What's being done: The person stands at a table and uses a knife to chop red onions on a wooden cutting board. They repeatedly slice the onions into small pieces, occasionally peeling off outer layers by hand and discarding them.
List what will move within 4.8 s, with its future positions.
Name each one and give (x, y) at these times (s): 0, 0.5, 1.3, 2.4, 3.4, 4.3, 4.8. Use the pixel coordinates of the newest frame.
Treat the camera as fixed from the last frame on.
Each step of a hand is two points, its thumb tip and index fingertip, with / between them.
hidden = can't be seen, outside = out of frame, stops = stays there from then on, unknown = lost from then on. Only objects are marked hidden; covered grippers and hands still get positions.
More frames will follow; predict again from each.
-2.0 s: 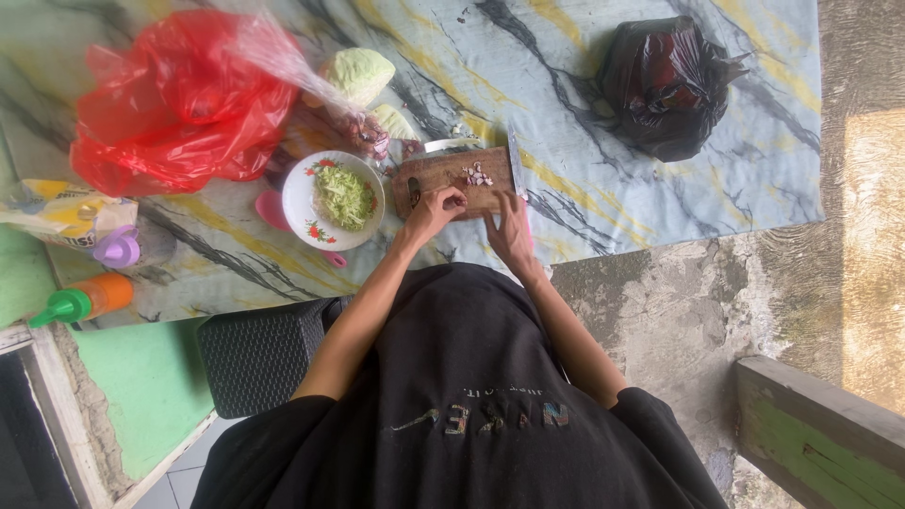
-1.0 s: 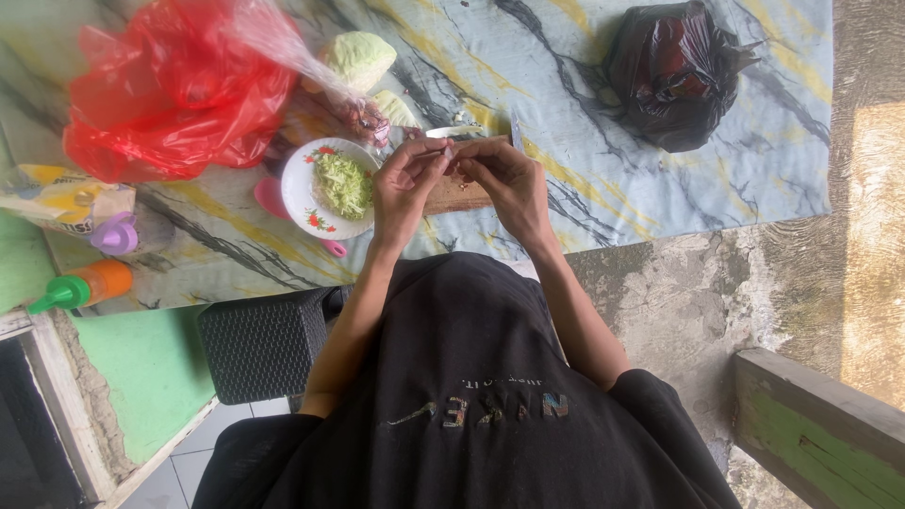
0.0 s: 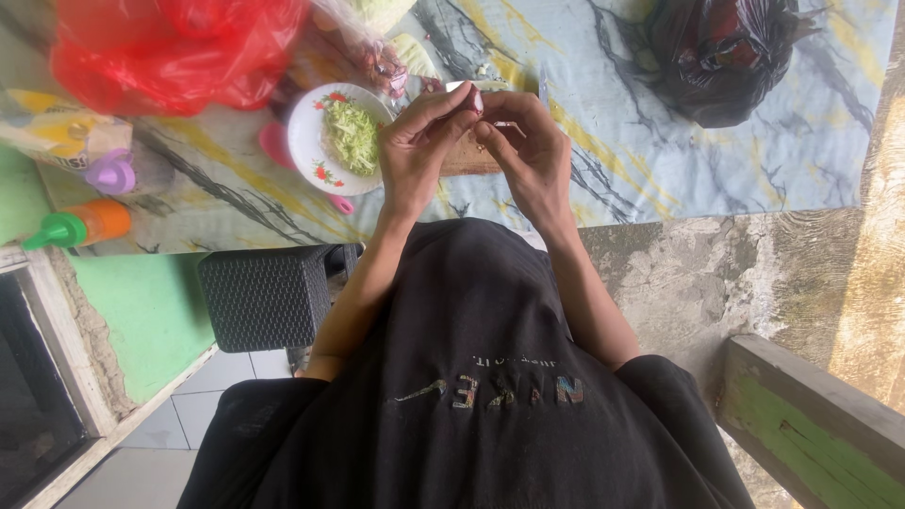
pink-handled kitchen knife: (544, 89) (545, 127) (545, 145) (479, 163) (445, 163) (537, 120) (476, 120)
small red onion: (477, 103) (480, 100) (460, 122) (455, 133) (454, 143) (445, 132) (453, 126)
left hand: (469, 122)/(464, 88) (470, 117)/(471, 88) (463, 117)/(462, 106) (463, 135)/(458, 131) (455, 147)/(453, 139) (449, 134)/(444, 125) (450, 135)/(447, 123)
right hand: (480, 130)/(485, 103) (479, 122)/(490, 95) (532, 172)/(544, 165) (505, 195)/(504, 183) (477, 181)/(486, 189) (554, 141)/(561, 135) (498, 133)/(496, 117)

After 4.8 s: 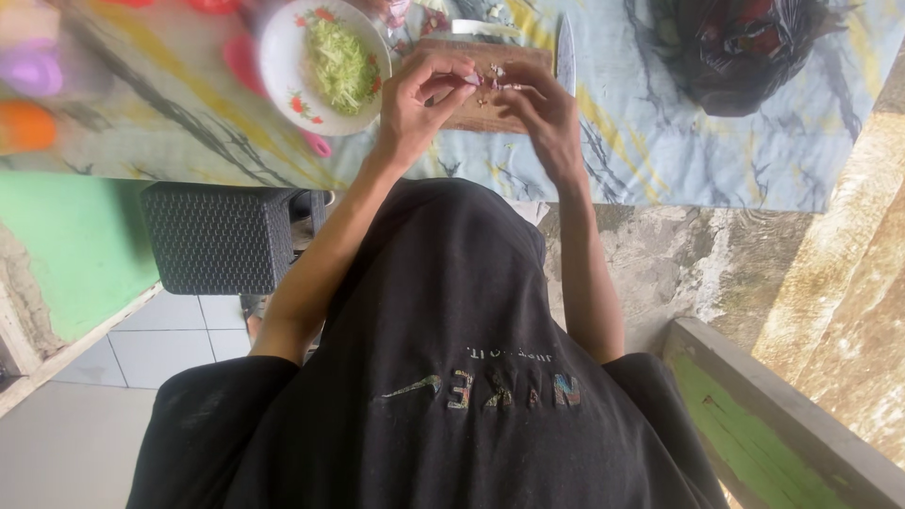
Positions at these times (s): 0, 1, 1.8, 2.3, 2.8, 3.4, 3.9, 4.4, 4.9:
small red onion: (472, 81) (476, 86) (451, 75) (409, 64) (449, 75) (464, 77) (477, 83) (479, 92) (476, 101)
left hand: (466, 90)/(466, 75) (469, 97)/(467, 67) (439, 85)/(441, 57) (402, 72)/(402, 46) (439, 87)/(440, 56) (460, 93)/(456, 61) (468, 97)/(469, 62) (473, 97)/(479, 70) (472, 107)/(478, 81)
right hand: (514, 98)/(513, 79) (487, 85)/(485, 71) (489, 80)/(492, 71) (447, 75)/(442, 64) (456, 87)/(455, 63) (473, 91)/(472, 68) (483, 93)/(486, 68) (478, 96)/(480, 77) (470, 107)/(477, 86)

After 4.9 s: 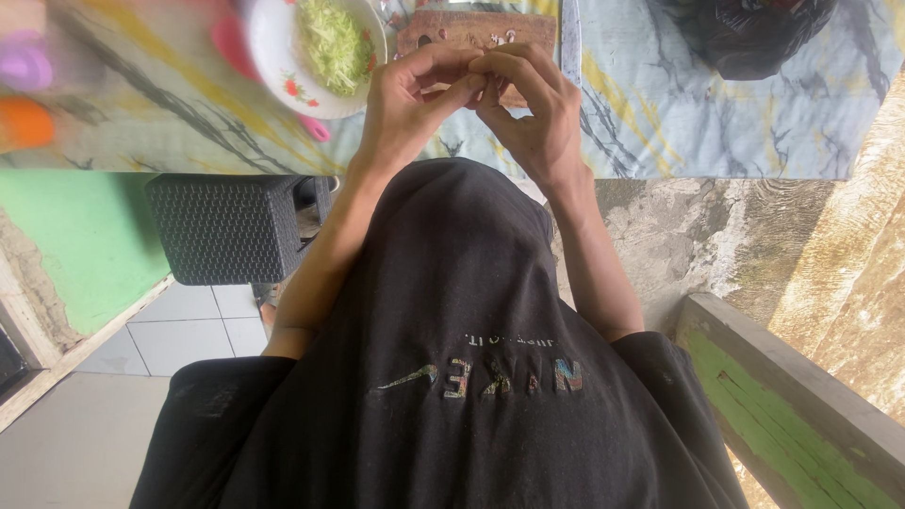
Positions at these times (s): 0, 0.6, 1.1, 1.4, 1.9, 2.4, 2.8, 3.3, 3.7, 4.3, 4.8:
small red onion: (479, 79) (467, 85) (394, 41) (407, 56) (442, 51) (454, 47) (459, 48) (451, 60) (465, 66) (463, 66) (473, 67)
left hand: (476, 85)/(480, 57) (464, 88)/(478, 65) (382, 46)/(390, 34) (400, 62)/(405, 41) (439, 65)/(434, 45) (441, 64)/(441, 47) (447, 68)/(448, 54) (448, 70)/(440, 51) (458, 78)/(451, 66) (460, 80)/(444, 67) (462, 79)/(438, 63)
right hand: (473, 85)/(480, 62) (525, 60)/(513, 50) (445, 30)/(441, 25) (430, 42)/(420, 26) (454, 56)/(445, 39) (460, 56)/(464, 33) (467, 55)/(473, 32) (466, 66)/(464, 44) (477, 66)/(477, 55) (476, 73)/(477, 56) (487, 65)/(485, 53)

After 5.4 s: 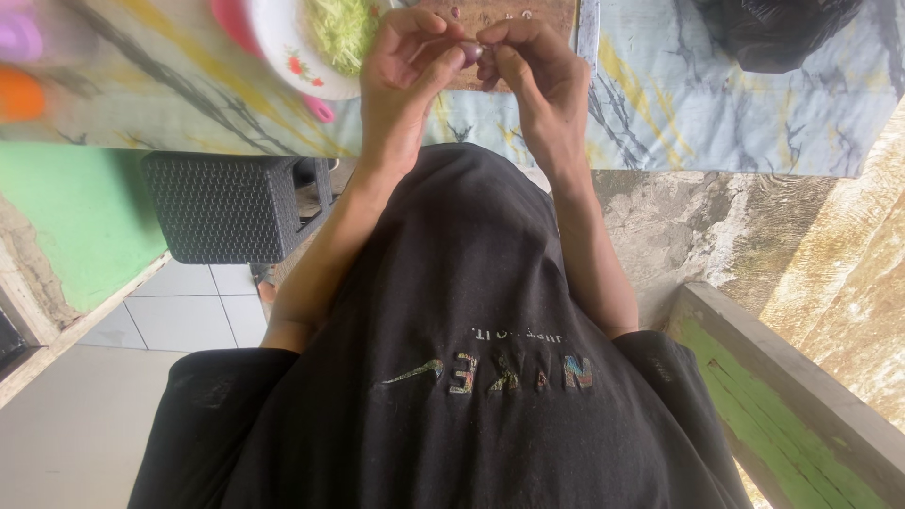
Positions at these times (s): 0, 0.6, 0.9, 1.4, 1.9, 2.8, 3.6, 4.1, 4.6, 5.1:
pink-handled kitchen knife: (588, 45) (588, 45) (588, 45) (588, 45) (588, 45) (585, 70) (529, 116) (529, 118) (554, 93) (523, 78)
small red onion: (471, 52) (461, 53) (438, 41) (405, 24) (399, 21) (487, 49) (461, 10) (454, 4) (467, 26) (478, 44)
left hand: (455, 60)/(438, 28) (461, 73)/(439, 28) (439, 58)/(420, 24) (402, 39)/(396, 11) (400, 35)/(393, 10) (486, 49)/(486, 43) (462, 12)/outside (448, 8)/outside unknown
right hand: (498, 47)/(484, 35) (478, 66)/(480, 50) (486, 56)/(483, 45) outside outside (571, 119)/(588, 115) (543, 141)/(544, 142) (539, 148)/(540, 151) (558, 132)/(557, 137) (530, 118)/(532, 108)

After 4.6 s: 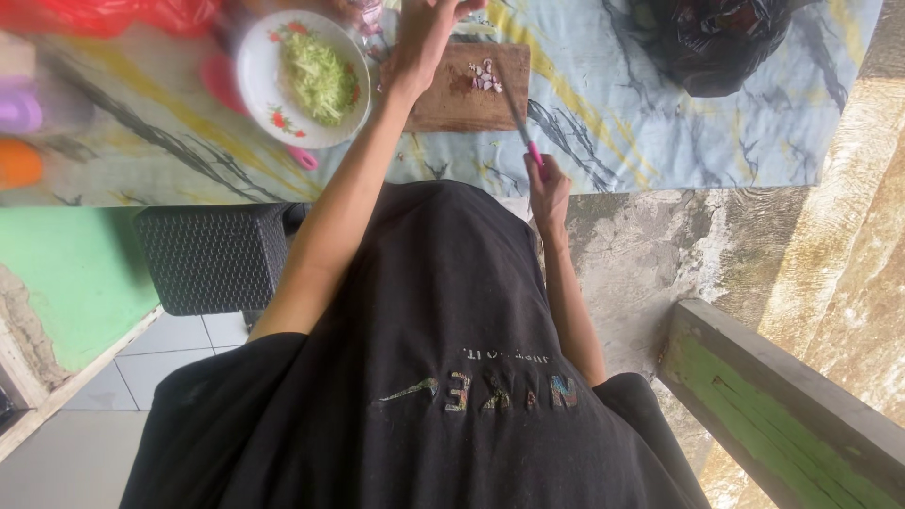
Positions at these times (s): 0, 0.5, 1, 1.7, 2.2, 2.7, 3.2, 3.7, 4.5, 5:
pink-handled kitchen knife: (519, 122) (487, 110) (475, 111) (480, 120) (474, 115) (468, 112) (474, 121) (470, 115) (473, 125) (477, 123)
small red onion: (436, 70) (449, 85) stops
right hand: (528, 158)/(529, 162) (501, 147)/(502, 138) (488, 138)/(490, 141) (493, 149)/(499, 154) (490, 148)/(497, 142) (480, 146)/(489, 150) (484, 155)/(492, 147) (480, 145)/(489, 149) (482, 150)/(491, 156) (486, 149)/(494, 157)

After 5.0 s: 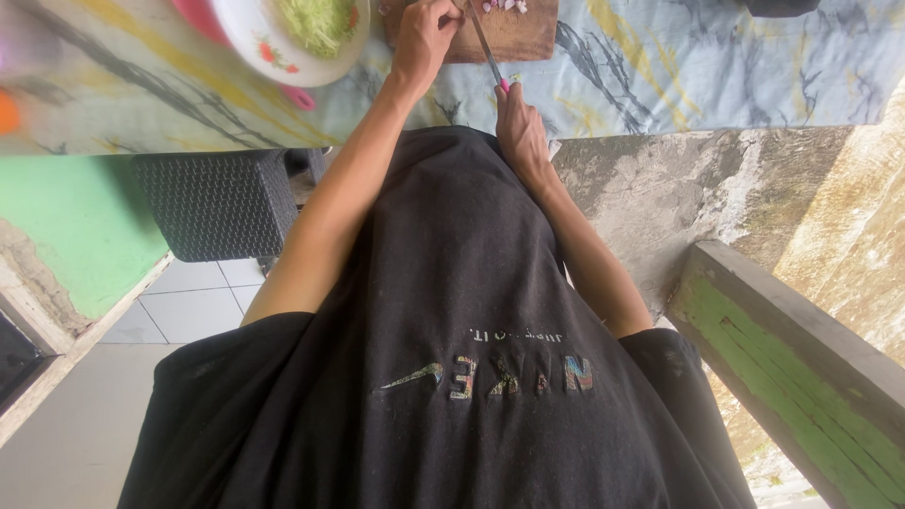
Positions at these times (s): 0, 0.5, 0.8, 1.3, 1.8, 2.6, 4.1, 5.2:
pink-handled kitchen knife: (491, 59) (488, 63) (487, 64) (489, 60) (496, 60) (495, 56) (487, 55) (599, 11)
left hand: (460, 19)/(456, 17) (461, 18)/(457, 18) (459, 21)/(454, 14) (451, 24)/(457, 9) (470, 12)/(470, 1) (445, 14)/outside unknown
right hand: (501, 91)/(510, 101) (496, 96)/(506, 98) (494, 92)/(507, 101) (501, 90)/(508, 101) (503, 89)/(510, 98) (500, 89)/(507, 92) (489, 91)/(501, 82) (599, 29)/(573, 57)

